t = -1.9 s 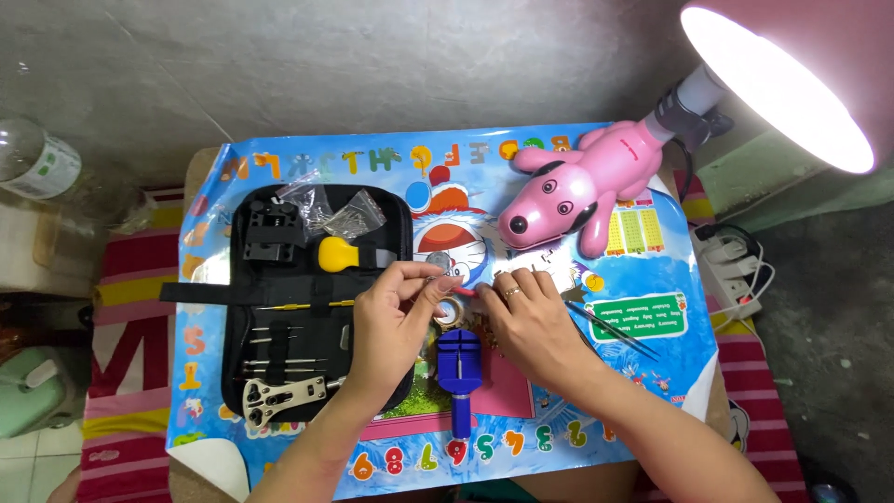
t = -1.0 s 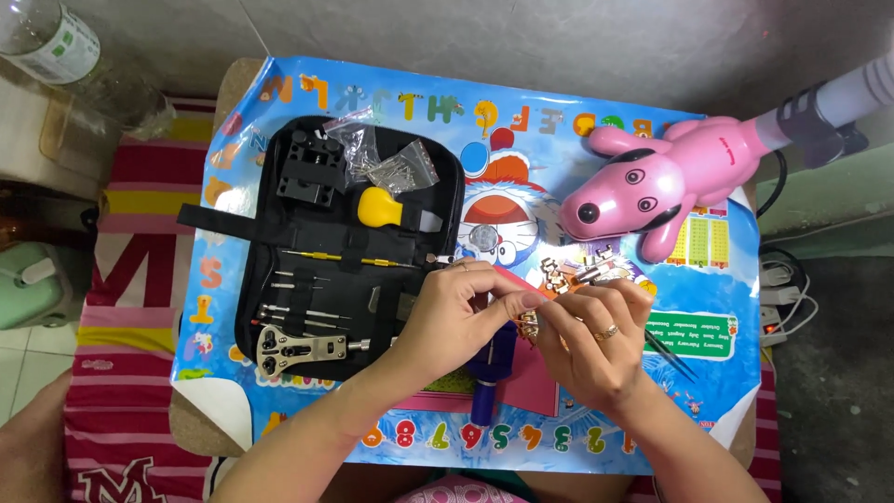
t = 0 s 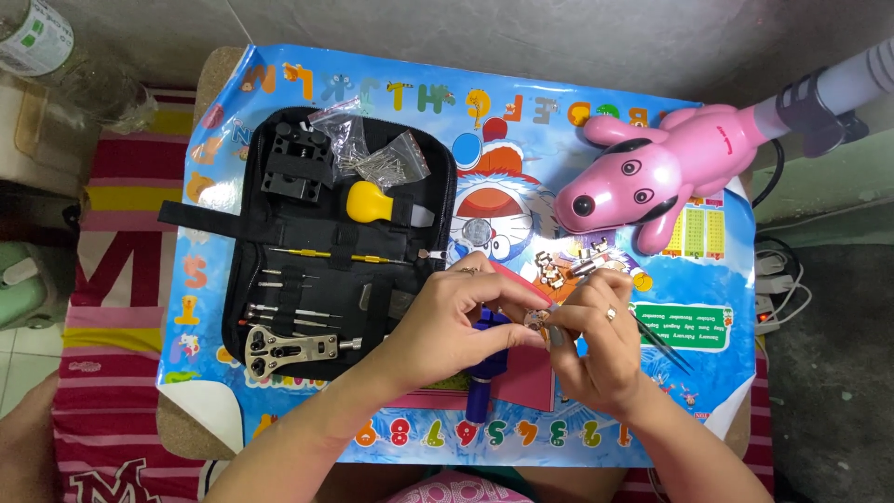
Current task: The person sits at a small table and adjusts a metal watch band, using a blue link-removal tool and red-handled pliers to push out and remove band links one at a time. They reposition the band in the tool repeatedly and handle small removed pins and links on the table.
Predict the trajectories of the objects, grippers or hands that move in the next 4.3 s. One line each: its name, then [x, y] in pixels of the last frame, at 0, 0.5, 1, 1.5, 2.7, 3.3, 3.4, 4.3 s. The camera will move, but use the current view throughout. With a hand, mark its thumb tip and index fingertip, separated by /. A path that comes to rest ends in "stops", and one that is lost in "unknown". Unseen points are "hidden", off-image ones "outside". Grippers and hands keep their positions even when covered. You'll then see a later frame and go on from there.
right hand: [560, 318]/[542, 321] [555, 316]/[546, 316] [572, 319]/[554, 338] [562, 321]/[551, 323] [564, 334]/[553, 314] [559, 325]/[554, 326] [564, 321]/[555, 326] [573, 328]/[555, 333]

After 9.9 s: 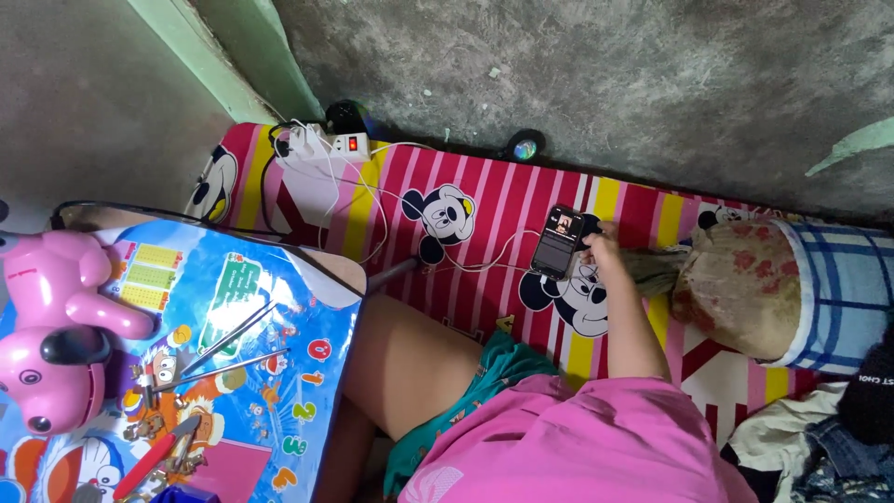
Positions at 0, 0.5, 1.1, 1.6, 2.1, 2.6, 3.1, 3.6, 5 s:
right hand: [584, 236]/[595, 226] [573, 230]/[592, 224] [555, 217]/[559, 208] [130, 499]/outside [98, 484]/[94, 494] [171, 491]/[166, 496] outside outside outside

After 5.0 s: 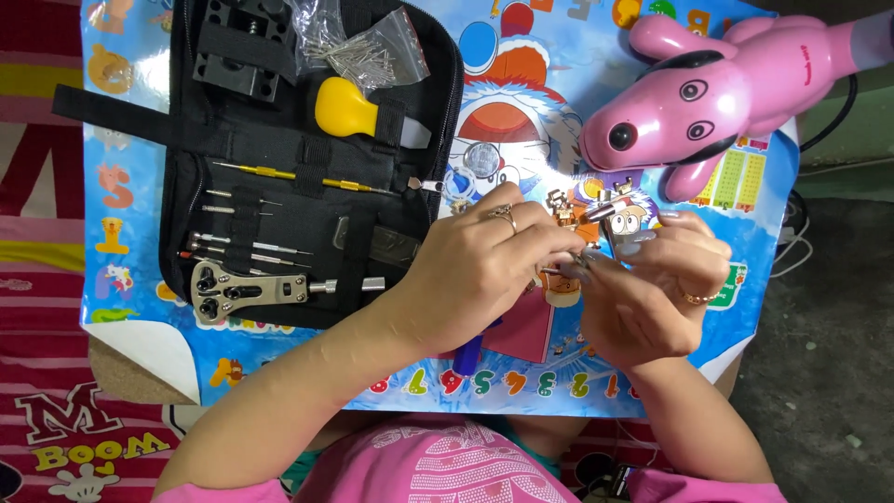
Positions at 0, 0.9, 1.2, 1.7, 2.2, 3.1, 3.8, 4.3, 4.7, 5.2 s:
small round watch movement: [576, 260] [583, 286] [582, 288] [584, 321] [592, 333] hidden [597, 281] [605, 309] [611, 315] [608, 316]
left hand: [556, 251]/[576, 238] [585, 300]/[582, 273] [584, 301]/[584, 270] [580, 329]/[600, 295] [592, 354]/[613, 311] [568, 217]/[558, 182] [592, 296]/[607, 259] [604, 331]/[613, 284] [604, 331]/[624, 288] [602, 331]/[627, 287]
right hand: [568, 260]/[590, 266] [569, 285]/[597, 285] [567, 290]/[593, 290] [576, 312]/[600, 334] [607, 316]/[603, 331] [557, 256]/[549, 251] [538, 303]/[539, 289] [610, 280]/[609, 256] [652, 322]/[673, 313] [662, 340]/[677, 321]

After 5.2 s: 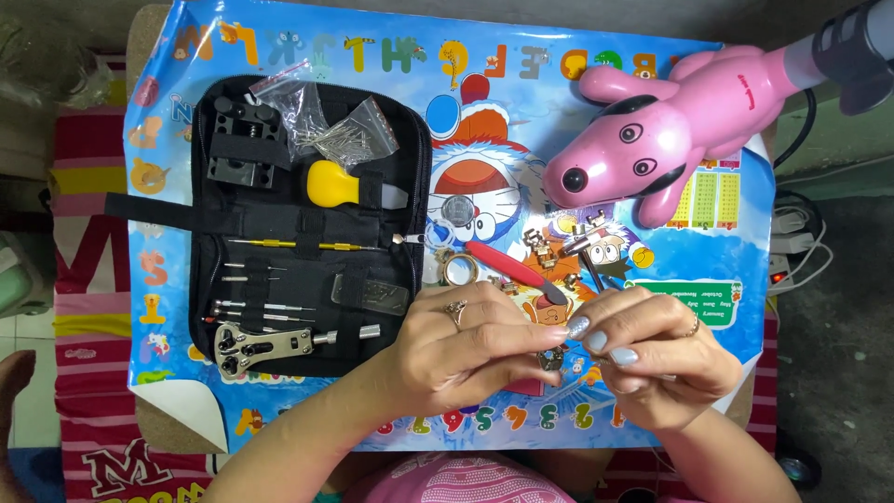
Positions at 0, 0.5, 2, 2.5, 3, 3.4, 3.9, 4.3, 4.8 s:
small round watch movement: [550, 359] [550, 362] [552, 360] [548, 356] [546, 355] [545, 351] [543, 346] [546, 340] [453, 213]
left hand: [553, 371]/[559, 332] [553, 383]/[560, 340] [549, 376]/[563, 340] [547, 383]/[559, 336] [544, 378]/[555, 332] [541, 367]/[554, 328] [532, 356]/[554, 324] [535, 357]/[555, 316] [471, 231]/[456, 194]
right hand: [612, 377]/[618, 359] [611, 385]/[616, 371] [599, 372]/[616, 371] [598, 356]/[615, 361] [594, 355]/[614, 363] [592, 347]/[607, 355] [594, 341]/[603, 347] [588, 349]/[603, 348] [539, 269]/[533, 259]

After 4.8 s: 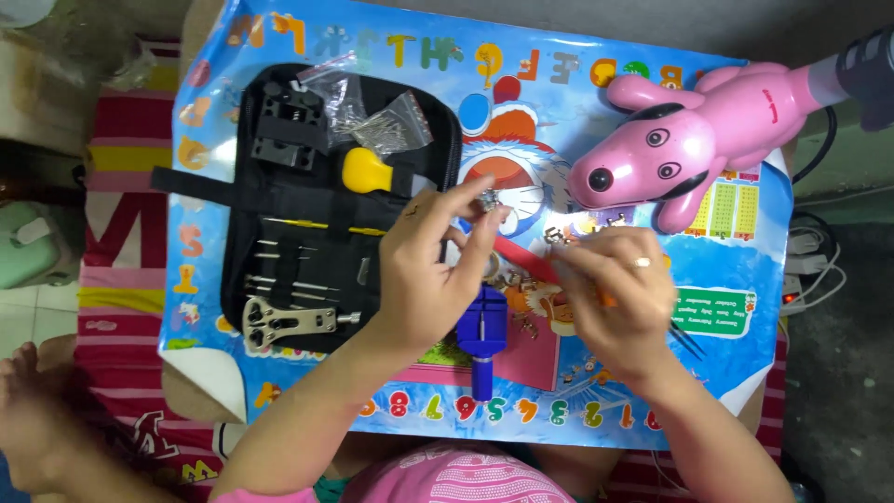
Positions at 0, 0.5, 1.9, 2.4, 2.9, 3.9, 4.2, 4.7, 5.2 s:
small round watch movement: [490, 201] [497, 223] [384, 142] [461, 206] [476, 230] [554, 307] [557, 319] [560, 329] [559, 334]
metal tweezers: [686, 338] [686, 338] [686, 338] [686, 338] [686, 338] [722, 357] [658, 374] [647, 390] [639, 388]
left hand: [506, 219]/[496, 183] [499, 230]/[483, 201] [405, 157]/[379, 121] [482, 216]/[458, 186] [482, 227]/[469, 206] [546, 332]/[566, 297] [548, 339]/[569, 307] [545, 348]/[573, 316] [545, 351]/[571, 320]
right hand: [564, 264]/[560, 253] [541, 259]/[524, 264] unknown

